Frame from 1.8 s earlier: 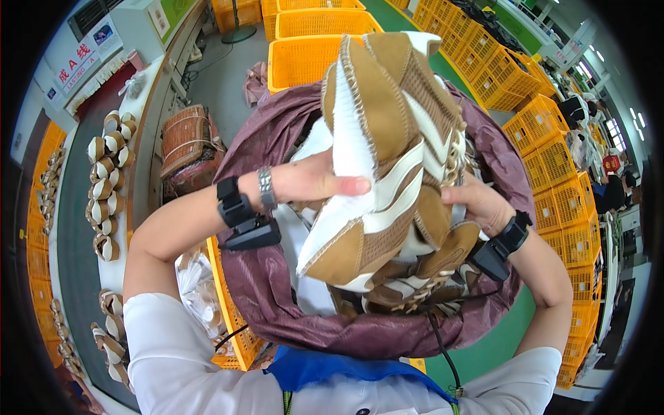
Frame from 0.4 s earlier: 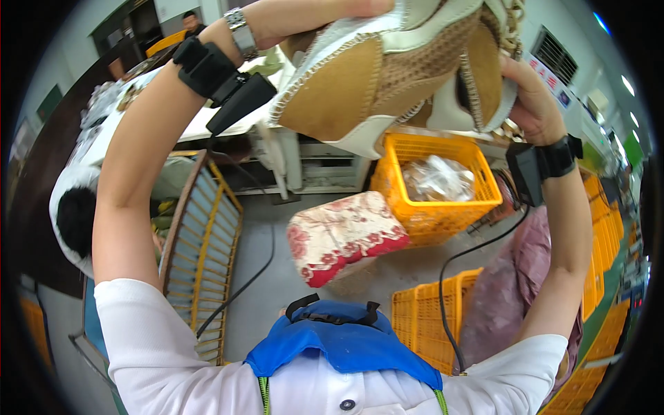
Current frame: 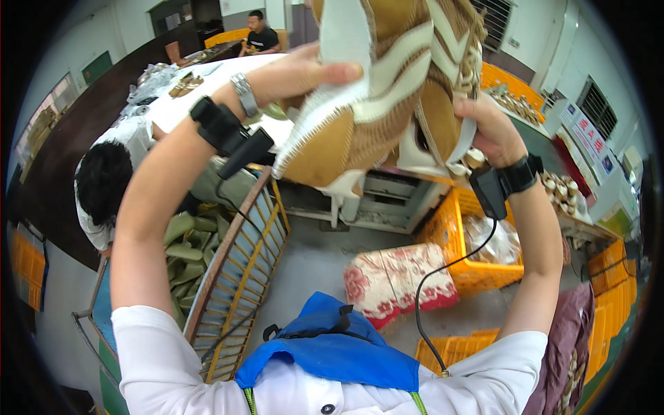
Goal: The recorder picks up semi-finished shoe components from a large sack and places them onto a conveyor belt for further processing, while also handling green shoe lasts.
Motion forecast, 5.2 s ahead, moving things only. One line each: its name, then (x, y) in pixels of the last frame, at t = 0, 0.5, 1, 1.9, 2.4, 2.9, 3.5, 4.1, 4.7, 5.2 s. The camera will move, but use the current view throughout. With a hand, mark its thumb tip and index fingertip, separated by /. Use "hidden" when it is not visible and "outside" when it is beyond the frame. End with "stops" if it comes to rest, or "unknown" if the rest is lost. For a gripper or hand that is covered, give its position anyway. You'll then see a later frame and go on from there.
bunch of tan shoe uppers: (384, 88) (359, 70) (364, 104) (358, 115) (363, 116) (362, 113) (369, 115) (370, 114) (364, 113) (364, 109)
tan shoe upper with white stripes: hidden hidden hidden (406, 130) (405, 138) (408, 143) (423, 107) (367, 79) stops
green shoe last: hidden (333, 97) (333, 97) (333, 97) (333, 97) (333, 97) (333, 97) (333, 97) (340, 102) (349, 100)
tan shoe upper with white stripes: hidden hidden hidden (346, 115) (355, 119) (357, 119) (359, 120) (363, 119) stops
left hand: (363, 73)/(362, 64) (346, 81)/(348, 75) (351, 110)/(352, 105) (344, 111)/(329, 106) (349, 121)/(333, 106) (354, 123)/(333, 109) (356, 122)/(335, 109) stops
right hand: (455, 105)/(426, 81) (388, 88)/(382, 78) (379, 111)/(377, 108) (379, 121)/(382, 125) (414, 132)/(416, 129) (411, 137)/(408, 137) (431, 102)/(430, 102) (380, 88)/(377, 86) (335, 100)/(333, 102) (367, 101)/(357, 99)

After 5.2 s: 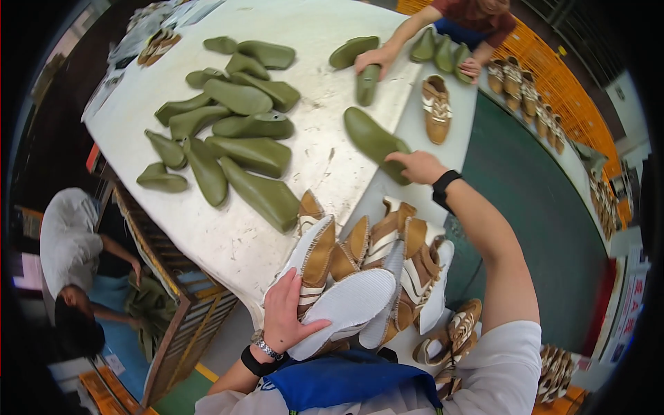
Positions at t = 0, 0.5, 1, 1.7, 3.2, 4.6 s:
bunch of tan shoe uppers: (358, 275) (340, 282) (372, 269) (377, 281) (365, 290) (361, 282)
green shoe last: (378, 143) (398, 106) (398, 106) (398, 106) hidden hidden
green shoe last: (259, 194) (258, 190) (264, 190) (490, 244) (506, 277) (506, 277)
tan shoe upper with white stripes: hidden hidden hidden hidden (461, 246) (499, 229)
tan shoe upper with white stripes: (344, 309) (352, 315) (321, 318) (344, 298) (356, 315) (348, 311)
tan shoe upper with white stripes: hidden hidden hidden (328, 243) (325, 254) (321, 255)
left hand: (327, 320)/(297, 273) (329, 328)/(301, 281) (318, 323)/(290, 276) (327, 304)/(304, 263) (328, 321)/(319, 289) (319, 322)/(316, 290)
right hand: (408, 174)/(391, 161) (265, 215)/(266, 173) (275, 207)/(265, 172) (476, 256)/(485, 241) (443, 274)/(459, 262) (468, 234)/(484, 222)

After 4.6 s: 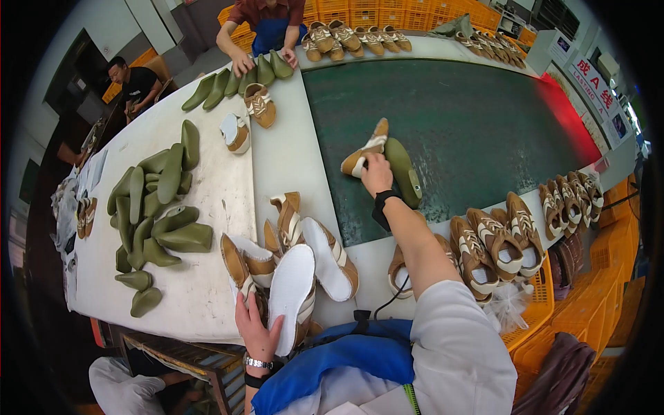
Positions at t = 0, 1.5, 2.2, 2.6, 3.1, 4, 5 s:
bunch of tan shoe uppers: (282, 270) (283, 268) (284, 278) (281, 287) (276, 283) (276, 270) (268, 279)
tan shoe upper with white stripes: (366, 150) (381, 140) stops
tan shoe upper with white stripes: (292, 297) (293, 293) (298, 294) (286, 287) (415, 257) hidden hidden
tan shoe upper with white stripes: (287, 218) (287, 218) (287, 218) (287, 218) (287, 218) (287, 218) (308, 229)
left hand: (280, 319)/(251, 294) (280, 317)/(252, 292) (282, 323)/(265, 307) (270, 317)/(270, 318) (255, 299)/(226, 280) (268, 307)/(235, 285) (267, 303)/(231, 284)
right hand: (360, 176)/(365, 156) (392, 224)/(393, 223) (424, 323)/(427, 314) (349, 314)/(346, 300) (438, 301)/(438, 291) (347, 275)/(355, 271) (307, 206)/(306, 203)

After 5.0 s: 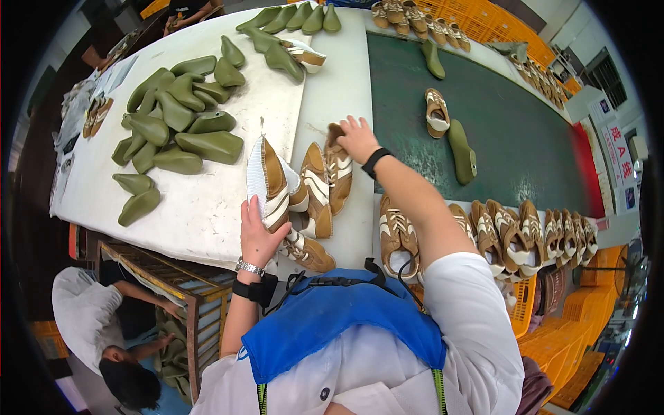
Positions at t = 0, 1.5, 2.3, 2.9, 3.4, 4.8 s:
tan shoe upper with white stripes: (338, 166) (326, 49) stops
green shoe last: (211, 146) (211, 146) (242, 125) (410, 131) (400, 138) (427, 146)
tan shoe upper with white stripes: (269, 185) (271, 183) (268, 196) (275, 184) (271, 176) (388, 121)
tan shoe upper with white stripes: (307, 251) (307, 251) (307, 251) (307, 251) (307, 251) (297, 231)
left hand: (285, 224)/(253, 193) (292, 233)/(257, 205) (291, 245)/(258, 214) (282, 232)/(257, 201) (277, 220)/(253, 197) (267, 209)/(255, 193)
right hand: (348, 142)/(348, 140) (320, 74)/(319, 64) (261, 120)/(265, 113) (408, 167)/(412, 146) (402, 157)/(396, 137) (391, 145)/(395, 139)

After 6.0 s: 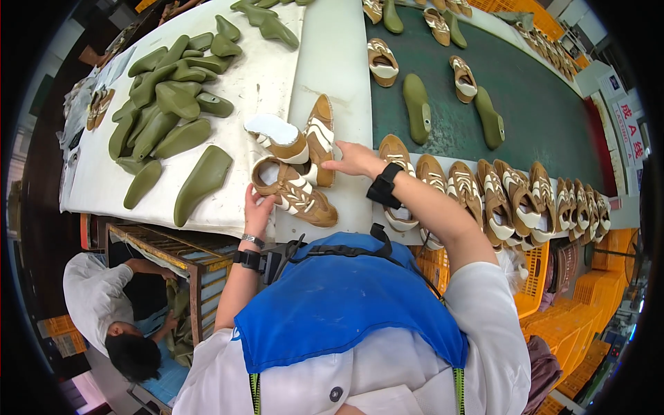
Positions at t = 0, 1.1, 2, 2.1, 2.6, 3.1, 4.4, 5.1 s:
tan shoe upper with white stripes: (321, 140) (489, 200) hidden hidden hidden hidden hidden hidden
tan shoe upper with white stripes: (294, 192) (295, 190) (325, 142) (334, 155) (339, 174) (315, 145) (327, 26) (331, 13)
green shoe last: (202, 184) (202, 184) (202, 184) (202, 184) (202, 184) (202, 184) (245, 200) (343, 90)
left hand: (272, 196)/(250, 183) (270, 180)/(257, 171) (223, 181)/(275, 144) (221, 159)/(289, 147) (299, 183)/(324, 180) (285, 180)/(286, 176) (245, 220)/(240, 208) (334, 126)/(327, 118)
right hand: (331, 171)/(341, 156) (504, 215)/(506, 200) (400, 141)/(393, 125) (408, 133)/(397, 117) (385, 136)/(371, 130) (332, 149)/(314, 117) (300, 100)/(296, 77) (385, 87)/(375, 89)

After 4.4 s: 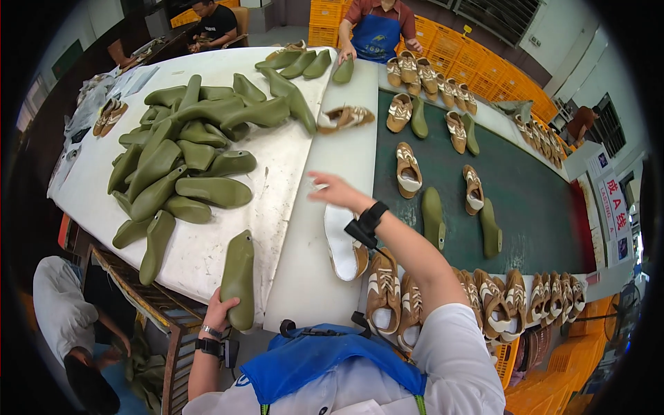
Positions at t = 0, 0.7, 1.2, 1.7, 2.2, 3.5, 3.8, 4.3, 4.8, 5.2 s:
tan shoe upper with white stripes: (345, 118) (351, 104) (351, 104) (351, 104) (351, 104) hidden hidden hidden hidden hidden
tan shoe upper with white stripes: (345, 242) (345, 242) (333, 227) (308, 236) (309, 254) (302, 258) (302, 260) (298, 259) (300, 259) (303, 259)
green shoe last: (239, 279) (353, 204) (385, 208) (378, 201) (383, 206) (391, 202) (391, 204) stops
left hand: (237, 300)/(232, 285) (337, 235)/(331, 222) (342, 266)/(337, 245) (306, 259)/(293, 240) (304, 270)/(305, 257) (296, 277)/(298, 270) (296, 276)/(299, 271) (291, 277)/(294, 270) (294, 276)/(297, 271) (297, 276)/(300, 271)
right hand: (309, 200)/(308, 173) (391, 207)/(381, 205) (394, 226)/(401, 215) (377, 217)/(383, 212) (382, 223)/(390, 215) (390, 218)/(399, 210) (391, 220)/(399, 212) (383, 221)/(393, 214) (379, 224)/(390, 215) (385, 224)/(395, 217)

